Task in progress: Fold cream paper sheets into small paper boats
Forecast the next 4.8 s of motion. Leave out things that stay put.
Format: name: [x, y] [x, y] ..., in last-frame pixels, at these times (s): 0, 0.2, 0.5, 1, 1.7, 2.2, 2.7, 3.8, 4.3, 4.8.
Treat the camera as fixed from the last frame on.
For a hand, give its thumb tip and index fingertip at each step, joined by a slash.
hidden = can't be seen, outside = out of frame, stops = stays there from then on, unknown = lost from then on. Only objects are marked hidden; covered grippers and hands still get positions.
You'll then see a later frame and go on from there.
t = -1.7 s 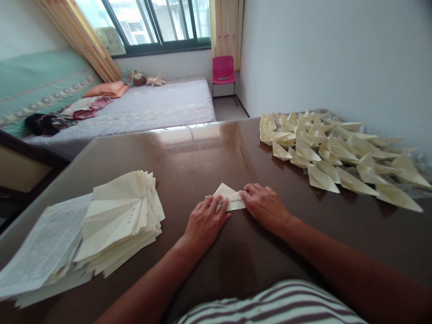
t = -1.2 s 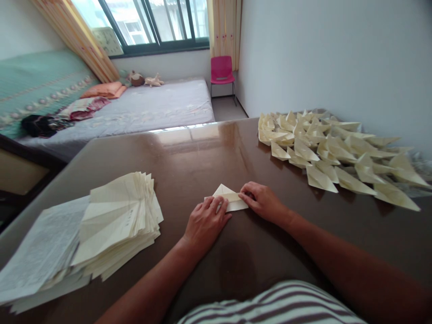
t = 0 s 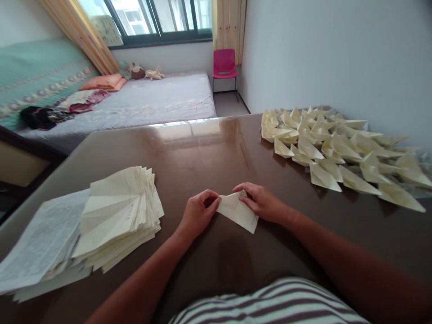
folded cream paper sheet: [238, 210] [236, 210] [235, 211] [233, 212] [238, 204] [239, 204] [239, 204] [237, 204] [233, 200] [234, 196]
left hand: [220, 198]/[219, 201] [218, 201]/[219, 204] [219, 209]/[221, 207] [218, 214]/[223, 207] [232, 222]/[227, 215] [232, 223]/[231, 212] [232, 222]/[232, 212] [227, 224]/[234, 211] [224, 216]/[228, 209] [219, 198]/[224, 196]
right hand: [240, 197]/[234, 194] [238, 199]/[231, 195] [237, 202]/[231, 202] [235, 207]/[222, 201] [252, 200]/[257, 196] [250, 200]/[253, 192] [251, 201]/[252, 196] [252, 218]/[242, 196] [248, 208]/[245, 205] [247, 195]/[244, 198]

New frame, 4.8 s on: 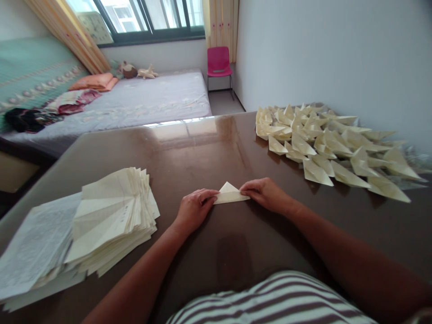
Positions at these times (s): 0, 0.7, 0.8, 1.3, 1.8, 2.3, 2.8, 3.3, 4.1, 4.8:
left hand: [215, 197]/[219, 195] [216, 198]/[224, 194] [217, 201]/[227, 195] [221, 208]/[233, 197] [220, 214]/[226, 199] [219, 211]/[221, 206] [219, 204]/[221, 189] [220, 203]/[218, 182] [207, 192]/[206, 190] [209, 190]/[209, 189]
right hand: [242, 193]/[240, 196] [245, 195]/[241, 192] [245, 195]/[241, 193] [241, 203]/[236, 200] [253, 207]/[249, 205] [242, 197]/[247, 196] [238, 199]/[240, 196] [238, 199]/[240, 196] [241, 191]/[243, 187] [238, 193]/[243, 189]

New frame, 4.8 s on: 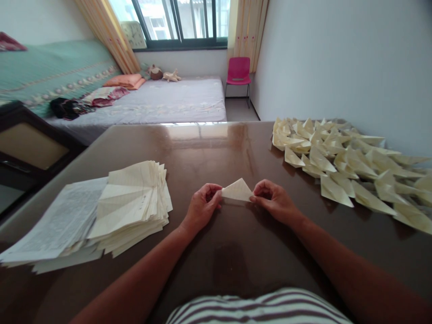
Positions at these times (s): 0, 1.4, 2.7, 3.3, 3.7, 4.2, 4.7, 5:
folded cream paper sheet: [238, 192] [238, 193] [241, 208] [240, 211] [242, 213] [238, 210] stops
left hand: [223, 192]/[222, 191] [226, 195]/[223, 203] [235, 207]/[223, 218] [238, 213]/[237, 200] [237, 214]/[239, 201] [226, 212]/[232, 204] [224, 211]/[230, 206] [229, 214]/[229, 214]
right hand: [251, 198]/[256, 196] [250, 198]/[252, 195] [241, 223]/[235, 190] [241, 219]/[233, 198] [242, 213]/[233, 195] [246, 207]/[238, 200] [251, 208]/[243, 204] [252, 208]/[245, 208]

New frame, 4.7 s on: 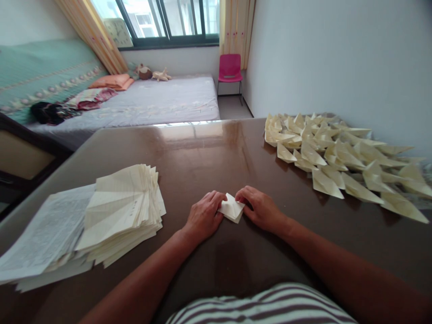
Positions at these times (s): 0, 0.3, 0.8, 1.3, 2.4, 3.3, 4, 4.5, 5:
left hand: [219, 211]/[224, 206] [224, 214]/[224, 214] [229, 216]/[231, 212] [226, 212]/[227, 209] [229, 211]/[229, 212] [227, 215]/[230, 211] [228, 218]/[230, 214] [230, 221]/[234, 212] [228, 214]/[234, 206]
right hand: [245, 206]/[238, 203] [247, 207]/[239, 207] [237, 223]/[225, 201] [246, 211]/[232, 191] [248, 206]/[242, 205] [251, 208]/[243, 209] [236, 234]/[228, 198] [237, 228]/[229, 197] [239, 227]/[226, 197]

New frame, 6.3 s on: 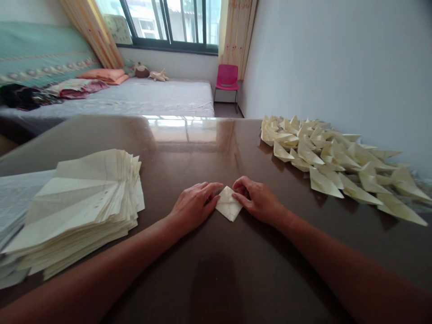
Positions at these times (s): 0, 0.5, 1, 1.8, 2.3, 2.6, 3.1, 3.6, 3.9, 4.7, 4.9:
folded cream paper sheet: [229, 203] [230, 205] [230, 203] [233, 211] [233, 209] [232, 197] [232, 207] [226, 203] [227, 206] [221, 206] [221, 205]
left hand: [219, 197]/[223, 188] [218, 209]/[228, 203] [218, 211]/[223, 205] [218, 217]/[225, 216] [218, 218]/[227, 215] [223, 212]/[225, 200] [216, 209]/[223, 206] [217, 209]/[223, 208] [221, 215]/[224, 212] [218, 220]/[216, 219] [217, 220]/[218, 218]
right hand: [234, 195]/[234, 191] [241, 205]/[236, 204] [241, 201]/[248, 203] [242, 209]/[247, 209] [242, 205]/[246, 205] [243, 198]/[240, 196] [233, 211]/[230, 201] [232, 205]/[228, 202] [232, 203]/[229, 203] [231, 214]/[230, 216] [233, 213]/[231, 215]

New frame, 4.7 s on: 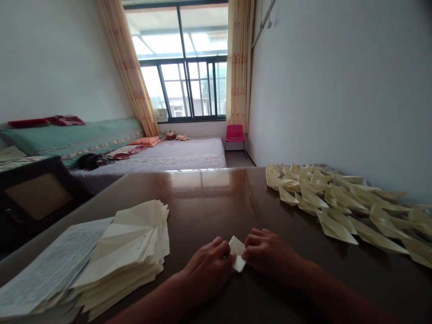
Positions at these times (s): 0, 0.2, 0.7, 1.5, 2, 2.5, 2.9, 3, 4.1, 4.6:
folded cream paper sheet: [237, 252] [237, 250] [238, 247] [240, 246] [241, 247] [242, 247] [240, 245] [241, 245] [244, 265] [235, 258]
left hand: [235, 267]/[233, 266] [234, 267]/[236, 266] [231, 249]/[234, 249] [233, 256]/[243, 248] [233, 261]/[241, 251] [233, 259]/[241, 253] [231, 261]/[242, 261] [231, 260]/[242, 258] [232, 254]/[240, 254] [230, 247]/[239, 241]
right hand: [247, 261]/[247, 264] [248, 259]/[248, 263] [247, 247]/[249, 253] [245, 246]/[244, 246] [261, 261]/[247, 252] [263, 265]/[258, 263] [247, 252]/[243, 235] [248, 253]/[243, 237] [257, 256]/[246, 257] [247, 261]/[250, 255]

